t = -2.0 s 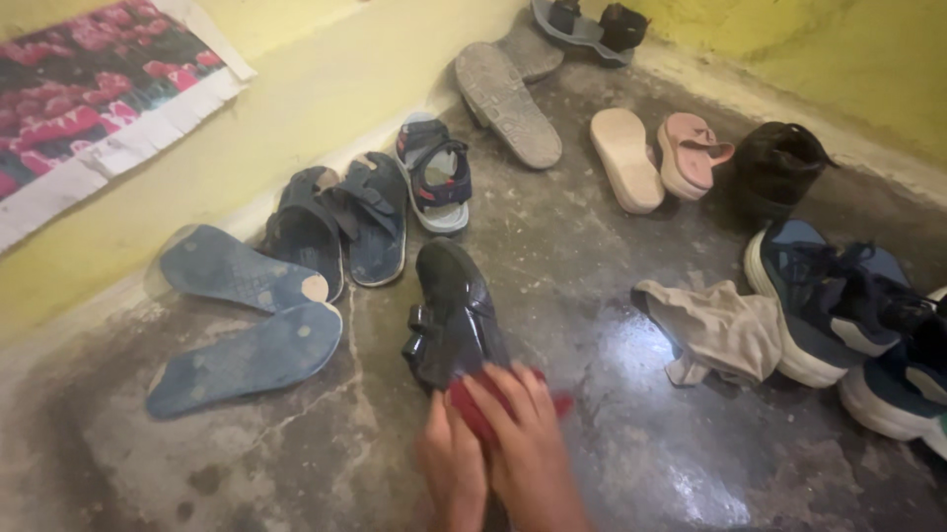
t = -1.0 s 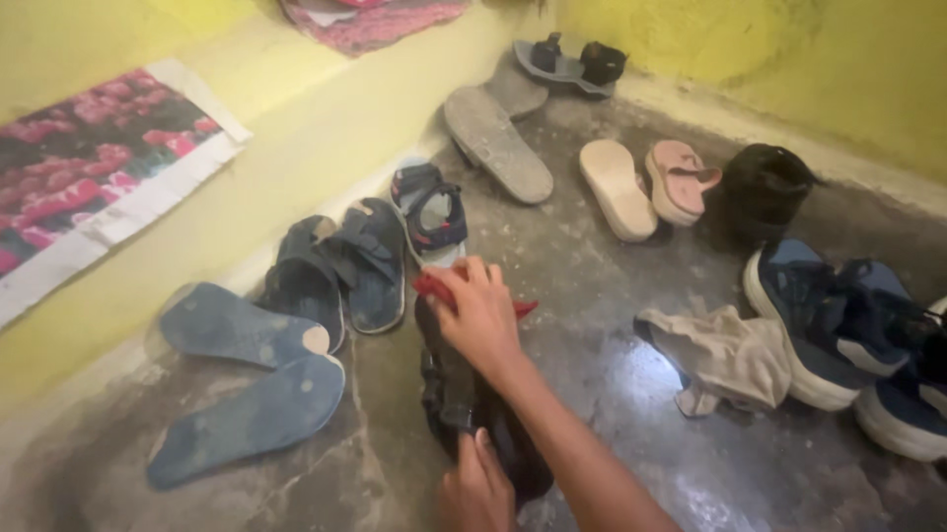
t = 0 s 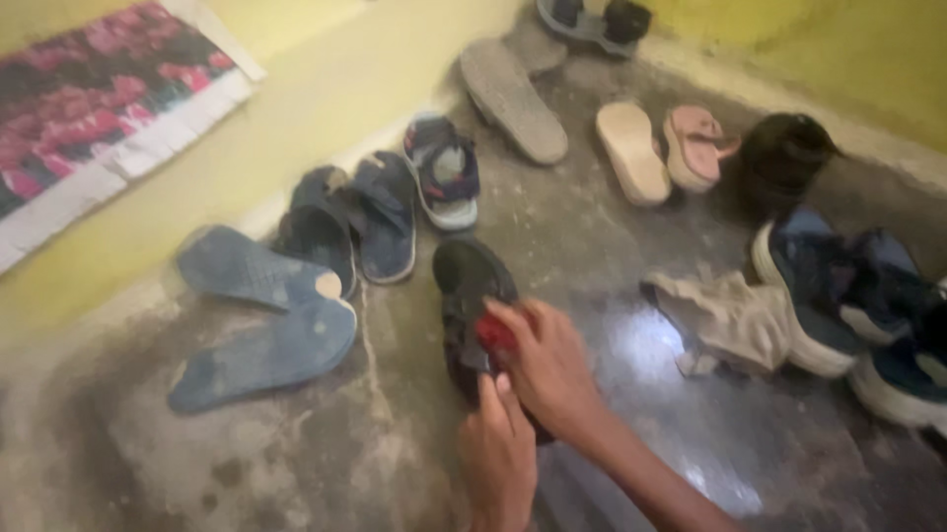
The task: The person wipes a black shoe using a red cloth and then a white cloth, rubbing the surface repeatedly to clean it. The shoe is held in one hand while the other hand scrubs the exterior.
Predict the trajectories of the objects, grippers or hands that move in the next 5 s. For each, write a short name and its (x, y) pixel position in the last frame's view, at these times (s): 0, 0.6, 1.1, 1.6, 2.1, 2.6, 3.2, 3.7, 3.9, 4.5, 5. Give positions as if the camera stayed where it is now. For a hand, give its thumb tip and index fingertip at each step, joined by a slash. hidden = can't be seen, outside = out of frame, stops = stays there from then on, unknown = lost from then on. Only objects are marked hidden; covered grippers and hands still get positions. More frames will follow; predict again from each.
black strap shoe: (473, 328) (486, 342) (477, 321) (490, 331) (468, 328) (489, 341) (494, 344) (503, 345) (513, 338) (518, 347) (557, 387)
red cloth: (494, 331) (503, 315) (547, 383) (553, 427) (484, 328) (493, 261) (491, 251) (500, 257) (505, 242) (578, 386) (639, 375)
left hand: (507, 383)/(504, 390) (514, 383)/(504, 371) (504, 384)/(502, 377) (503, 381)/(503, 392) (494, 380)/(502, 390) (511, 380)/(505, 388) (518, 379)/(511, 390) (528, 383)/(521, 390) (558, 383)/(532, 357) (501, 378)/(488, 365) (501, 366)/(507, 355)
right hand: (503, 355)/(500, 306) (504, 327)/(502, 292) (512, 391)/(510, 345) (526, 418)/(521, 388) (485, 336)/(483, 308) (463, 247)/(466, 233) (470, 237)/(471, 225) (483, 248)/(486, 230) (505, 222)/(504, 214) (552, 357)/(564, 334) (646, 330)/(648, 308)

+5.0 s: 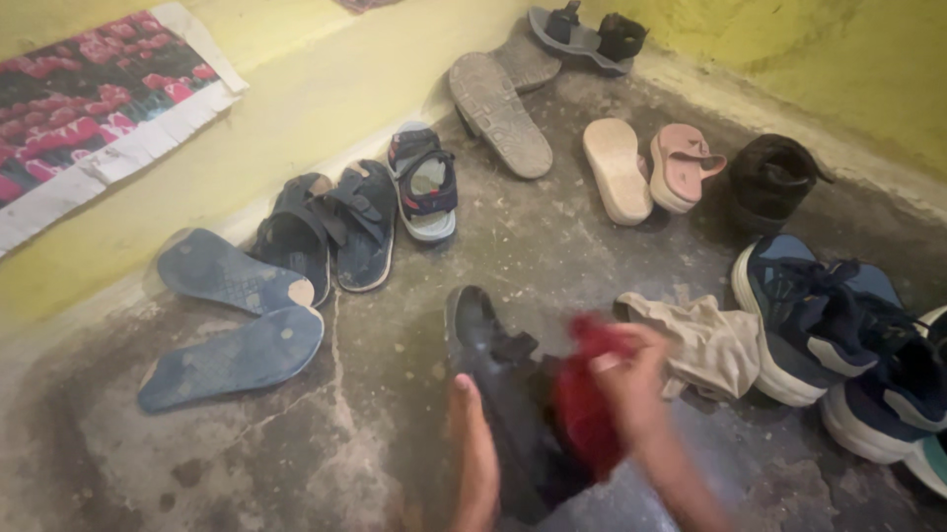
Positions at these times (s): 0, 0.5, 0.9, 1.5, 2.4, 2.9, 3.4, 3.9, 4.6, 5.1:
black strap shoe: (515, 406) (519, 420) (529, 436) (525, 416) (512, 404) (505, 380) (515, 376) (508, 366) (500, 360) (519, 376)
red cloth: (589, 399) (504, 340) (524, 331) (515, 371) (547, 452) (523, 437) (531, 432) (528, 399) (562, 404) (554, 439)
left hand: (457, 383)/(470, 372) (484, 380)/(473, 355) (497, 382)/(488, 357) (507, 385)/(486, 361) (484, 296)/(492, 283) (474, 301)/(487, 286) (470, 301)/(480, 285) (469, 302)/(474, 282) stops
right hand: (596, 354)/(603, 331) (507, 344)/(511, 328) (482, 311)/(479, 287) (520, 372)/(516, 348) (538, 446)/(527, 411) (497, 430)/(506, 390) (504, 443)/(508, 410) (520, 397)/(523, 368) (515, 379)/(520, 353) (533, 453)/(535, 414)

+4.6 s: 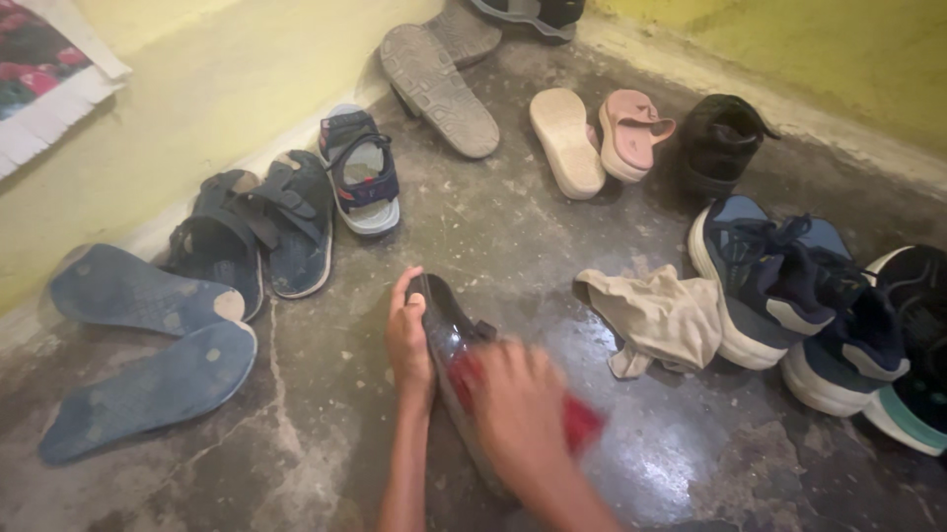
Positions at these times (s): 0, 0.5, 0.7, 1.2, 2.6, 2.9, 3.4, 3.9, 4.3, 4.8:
black strap shoe: (459, 358) (481, 372) (486, 416) (444, 414) (421, 326) (419, 339) (417, 332) (421, 328) (417, 336) (439, 350)
red cloth: (525, 399) (519, 438) (516, 353) (552, 413) (440, 382) (445, 337) (504, 321) (465, 287) (470, 401) (500, 366)
left hand: (419, 296)/(422, 269) (416, 298)/(422, 274) (418, 308)/(422, 285) (362, 363)/(354, 331) (440, 433)/(355, 371) (440, 442)/(355, 371) (437, 436)/(357, 373) (444, 430)/(366, 373) (459, 414)/(387, 385) (458, 473)/(414, 384)
right hand: (474, 378)/(478, 349) (498, 455)/(497, 414) (436, 340)/(439, 318) (550, 406)/(552, 380) (445, 406)/(423, 384) (432, 379)/(407, 352) (497, 341)/(481, 313) (472, 286)/(478, 257) (480, 393)/(473, 353) (480, 328)/(475, 308)

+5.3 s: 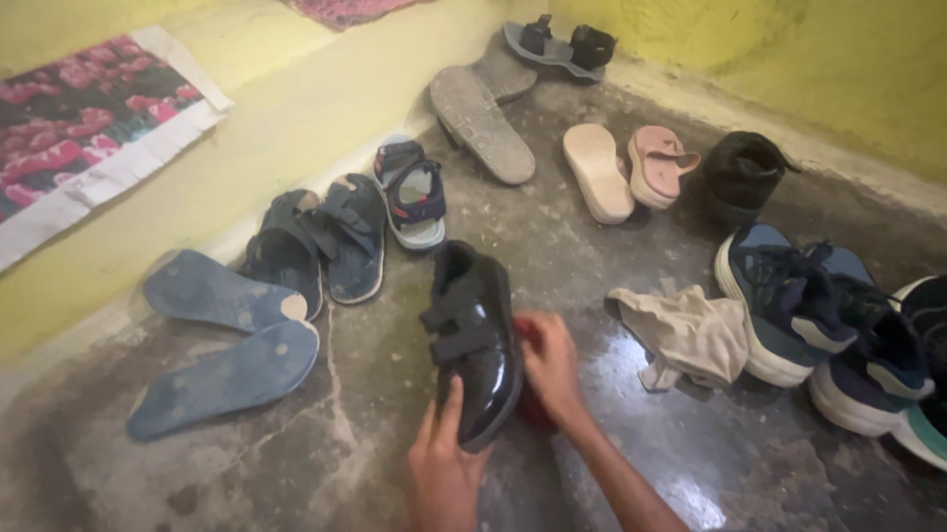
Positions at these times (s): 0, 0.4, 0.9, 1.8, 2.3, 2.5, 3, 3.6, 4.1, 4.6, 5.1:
black strap shoe: (473, 340) (481, 339) (458, 323) (486, 334) (488, 322) (490, 324) (491, 338) (492, 327) (492, 341) (481, 330) (494, 338)
red cloth: (530, 369) (516, 370) (492, 350) (473, 399) (492, 392) (456, 404) (557, 350) (496, 339) (559, 330) (526, 300) (544, 398)
left hand: (493, 442)/(455, 373) (474, 427)/(450, 376) (468, 416)/(441, 373) (480, 407)/(426, 354) (474, 430)/(413, 372) (475, 430)/(421, 370) (507, 427)/(437, 372) (513, 423)/(445, 374) (509, 420)/(467, 381) (500, 402)/(478, 371) (509, 407)/(455, 360)
right hand: (526, 322)/(524, 304) (519, 353)/(518, 324) (497, 348)/(490, 326) (474, 386)/(451, 360) (455, 399)/(438, 378) (464, 413)/(445, 390) (569, 380)/(541, 351) (482, 358)/(484, 344) (581, 285)/(584, 263) (526, 274)/(528, 257) (543, 354)/(542, 334)

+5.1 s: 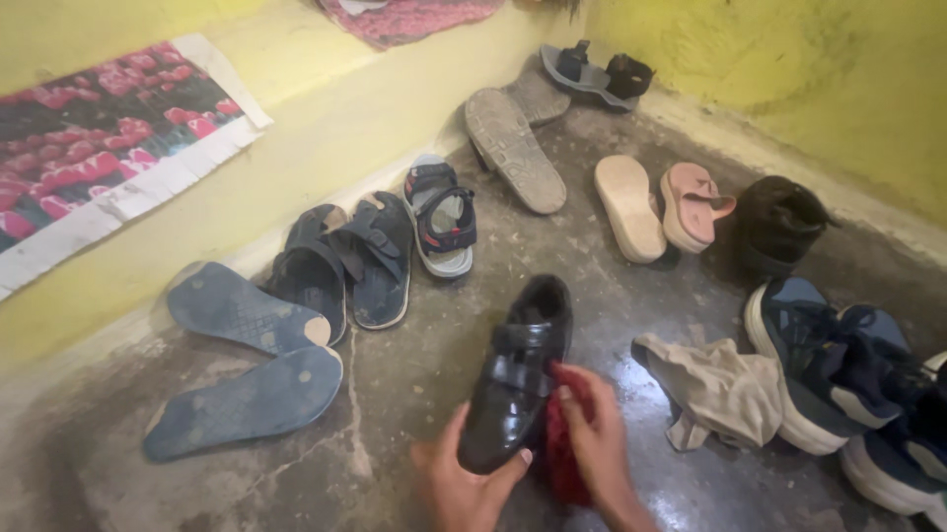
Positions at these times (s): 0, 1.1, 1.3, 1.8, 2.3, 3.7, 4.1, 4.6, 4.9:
black strap shoe: (516, 372) (507, 373) (498, 369) (496, 369) (501, 373) (459, 358) (446, 360) (456, 359) (459, 355)
red cloth: (565, 436) (500, 317) (494, 319) (503, 340) (487, 319) (459, 437) (475, 415) (488, 288) (603, 392)
left hand: (532, 448)/(475, 393) (561, 465)/(562, 458) (554, 456)/(557, 462) (556, 465)/(555, 463) (556, 467)/(550, 465) (484, 442)/(411, 388) (475, 443)/(412, 395) (465, 435)/(439, 401) (455, 425)/(447, 409)
right hand: (565, 389)/(563, 368) (503, 328)/(497, 317) (498, 325)/(498, 315) (498, 342)/(490, 335) (494, 322)/(490, 307) (474, 432)/(449, 416) (495, 429)/(478, 406) (483, 296)/(475, 280) (559, 331)/(554, 320)

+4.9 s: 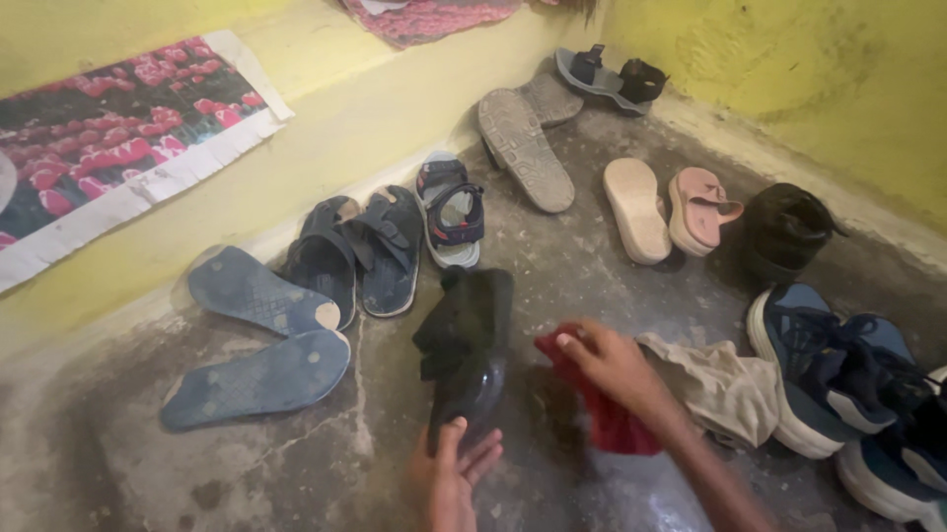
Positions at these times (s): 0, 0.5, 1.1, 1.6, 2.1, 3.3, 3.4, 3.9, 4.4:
black strap shoe: (466, 359) (535, 382) (447, 403) (457, 434) (452, 437) (462, 422) stops
off-white cloth: (721, 387) (689, 353) (476, 407) (396, 323) (408, 379) (481, 406) (494, 414) (437, 343) (533, 361)
left hand: (458, 425)/(451, 411) (502, 360)/(466, 316) (440, 383)/(419, 381) (423, 388)/(425, 380) (416, 404)/(423, 400) (416, 372)/(430, 377) (420, 373)/(429, 376) (416, 378)/(429, 383) (495, 446)/(432, 385)
right hand: (564, 340)/(559, 331) (701, 358)/(699, 322) (492, 428)/(490, 388) (400, 343)/(389, 325) (424, 403)/(415, 374) (496, 427)/(485, 399) (518, 439)/(515, 416) (454, 354)/(450, 328) (533, 360)/(538, 340)

